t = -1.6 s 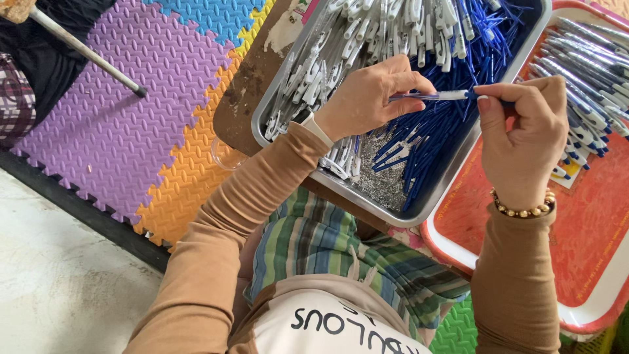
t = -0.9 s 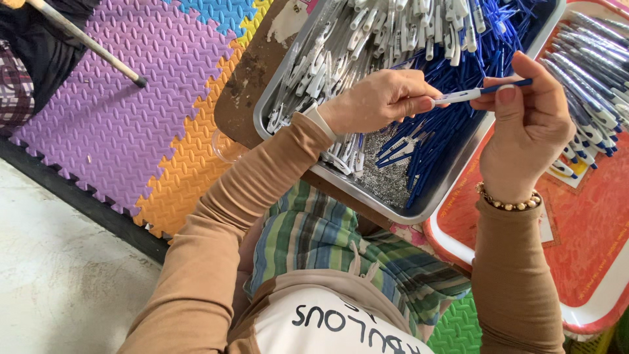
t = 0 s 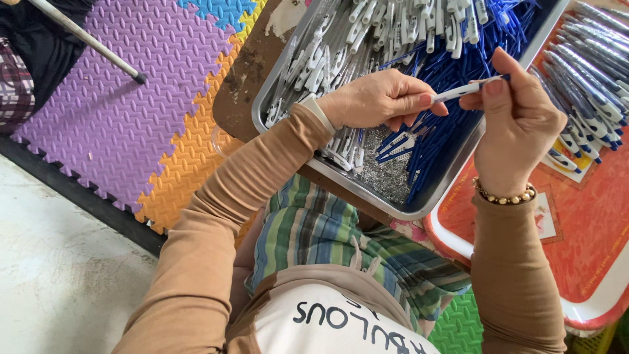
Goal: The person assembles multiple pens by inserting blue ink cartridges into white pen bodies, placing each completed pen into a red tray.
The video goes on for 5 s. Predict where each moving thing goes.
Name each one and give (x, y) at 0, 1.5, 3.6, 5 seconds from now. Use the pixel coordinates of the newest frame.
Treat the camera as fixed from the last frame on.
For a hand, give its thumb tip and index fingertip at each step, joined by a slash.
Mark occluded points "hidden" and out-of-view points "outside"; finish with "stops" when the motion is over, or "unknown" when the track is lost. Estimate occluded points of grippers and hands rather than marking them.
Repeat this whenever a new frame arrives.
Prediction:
left hand: (433, 101)/(445, 116) (429, 118)/(452, 117) (426, 64)/(436, 71) (391, 16)/(387, 22)
right hand: (495, 77)/(497, 55) (496, 79)/(484, 77) outside (394, 117)/(389, 122)

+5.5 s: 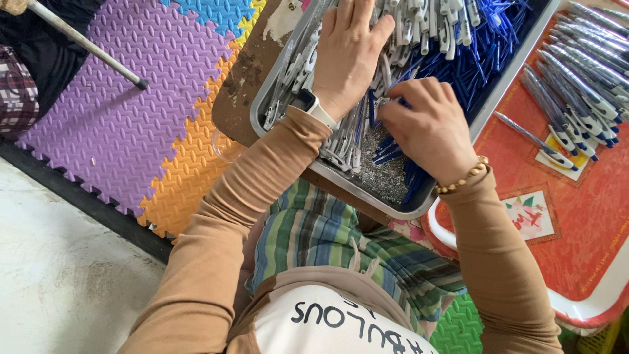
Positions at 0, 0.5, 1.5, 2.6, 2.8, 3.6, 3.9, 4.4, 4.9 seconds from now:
white and clear pen body: hidden (424, 49) (421, 45) (431, 50) (431, 51) (430, 57) (440, 53) (442, 69) (443, 78)
thin blue ink cartridge: hidden (473, 72) (470, 75) (391, 143) (391, 142) (437, 111) (483, 107) (474, 105) (482, 104)
small metal spring: hidden hidden hidden (375, 144) (374, 144) (416, 114) (434, 103) (429, 102) (433, 97)
left hand: (365, 35)/(378, 28) (413, 40)/(406, 37) (410, 45)/(400, 44) (416, 59)/(409, 53) (415, 59)/(409, 53) (419, 65)/(409, 56) (427, 71)/(418, 69) (429, 89)/(421, 91) (430, 92)/(423, 99)
right hand: (385, 115)/(386, 115) (477, 74)/(474, 71) (493, 83)/(477, 71) (384, 140)/(389, 142) (378, 145)/(383, 138) (427, 109)/(426, 111) (452, 87)/(446, 96) (432, 101)/(442, 77) (432, 99)/(459, 91)

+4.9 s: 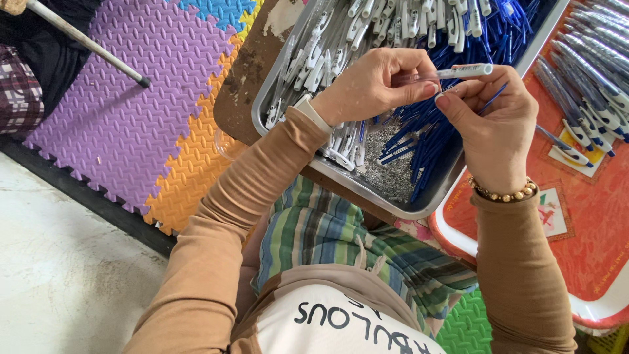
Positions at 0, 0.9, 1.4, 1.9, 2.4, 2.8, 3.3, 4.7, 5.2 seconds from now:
white and clear pen body: (449, 74) (449, 63) (447, 78) (449, 77) (446, 85) (446, 87) (443, 70) (437, 89) (446, 58)
thin blue ink cartridge: (490, 99) (480, 104) (562, 109) (534, 104) (552, 88) (549, 94) (499, 82) (426, 87) hidden
left hand: (435, 89)/(429, 96) (431, 80)/(422, 81) (426, 93)/(418, 92) (433, 94)/(426, 97) (433, 98)/(424, 102) (433, 99)/(426, 102) (430, 82)/(422, 87) (435, 98)/(425, 98) (429, 69)/(433, 78)
right hand: (438, 95)/(466, 86) (429, 99)/(452, 75) (518, 67)/(533, 79) (500, 70)/(504, 72) (622, 84)/(548, 70) (608, 86)/(536, 67) (504, 80)/(499, 75) (469, 129)/(485, 45) (441, 105)/(431, 91)

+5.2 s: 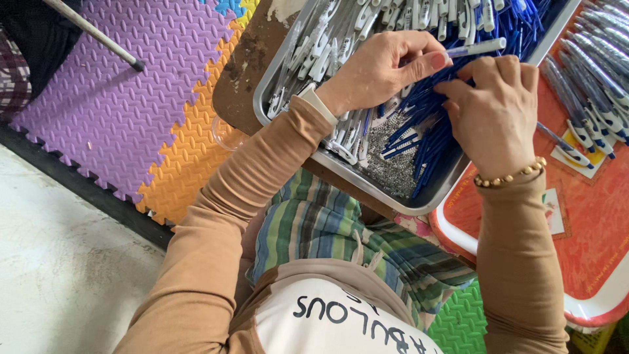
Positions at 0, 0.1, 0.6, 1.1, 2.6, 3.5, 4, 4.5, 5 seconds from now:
white and clear pen body: (462, 51) (461, 49) (458, 48) (457, 61) (459, 77) (460, 83) (457, 82) (453, 81) (451, 82)
blue pen plunger: hidden hidden (513, 76) (529, 73) (532, 67) (531, 69) (525, 68) (518, 68) (517, 68)
left hand: (444, 62)/(445, 72) (444, 60)/(447, 62) (442, 59)/(444, 60) (444, 68)/(446, 67) (443, 73)/(450, 87) (445, 77)/(449, 104) (441, 76)/(443, 105) (440, 79)/(439, 107) (443, 86)/(441, 108)
right hand: (448, 101)/(439, 85) (448, 100)/(445, 84) (502, 73)/(513, 67) (512, 64)/(527, 59) (538, 62)/(553, 34) (534, 63)/(551, 31) (525, 59)/(538, 33) (521, 64)/(538, 64) (522, 60)/(538, 60)

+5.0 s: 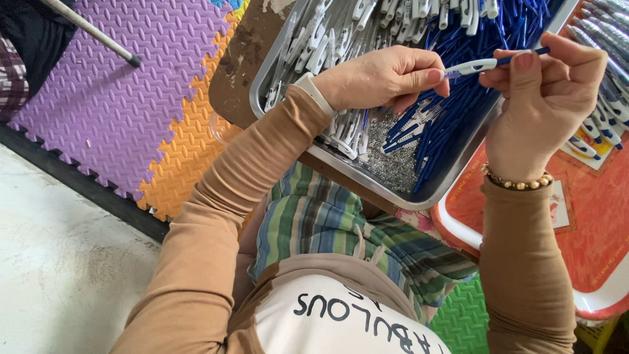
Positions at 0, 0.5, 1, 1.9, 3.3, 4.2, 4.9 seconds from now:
blue pen plunger: (522, 56) (518, 58) (519, 56) (523, 56) (506, 56) hidden hidden
left hand: (444, 77)/(442, 99) (442, 78)/(441, 98) (444, 76)/(443, 97) (444, 77)/(443, 96) (447, 83)/(442, 99) (450, 82)/(445, 97) (443, 52)/(451, 47)
right hand: (528, 48)/(544, 47) (521, 48)/(535, 46) (530, 53)/(537, 43) (538, 52)/(550, 53) (511, 54)/(514, 48) (509, 53)/(510, 51) unknown

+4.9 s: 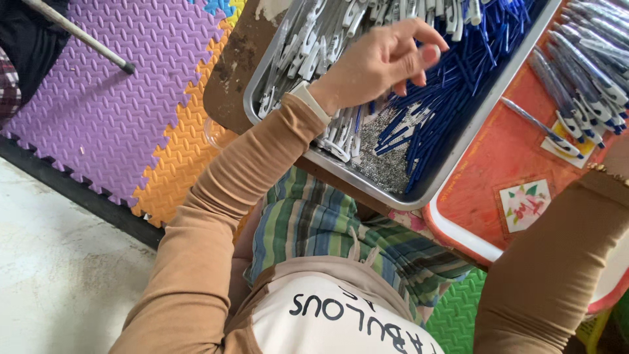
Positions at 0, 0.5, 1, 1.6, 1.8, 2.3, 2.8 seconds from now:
blue pen plunger: hidden hidden hidden (444, 82) (475, 77) (486, 68) (499, 61)
left hand: (431, 56)/(440, 51) (431, 54)/(425, 58) (427, 47)/(421, 53) (422, 66)/(417, 67) (410, 79)/(419, 78) (416, 111)/(410, 96) (410, 74)/(408, 77)

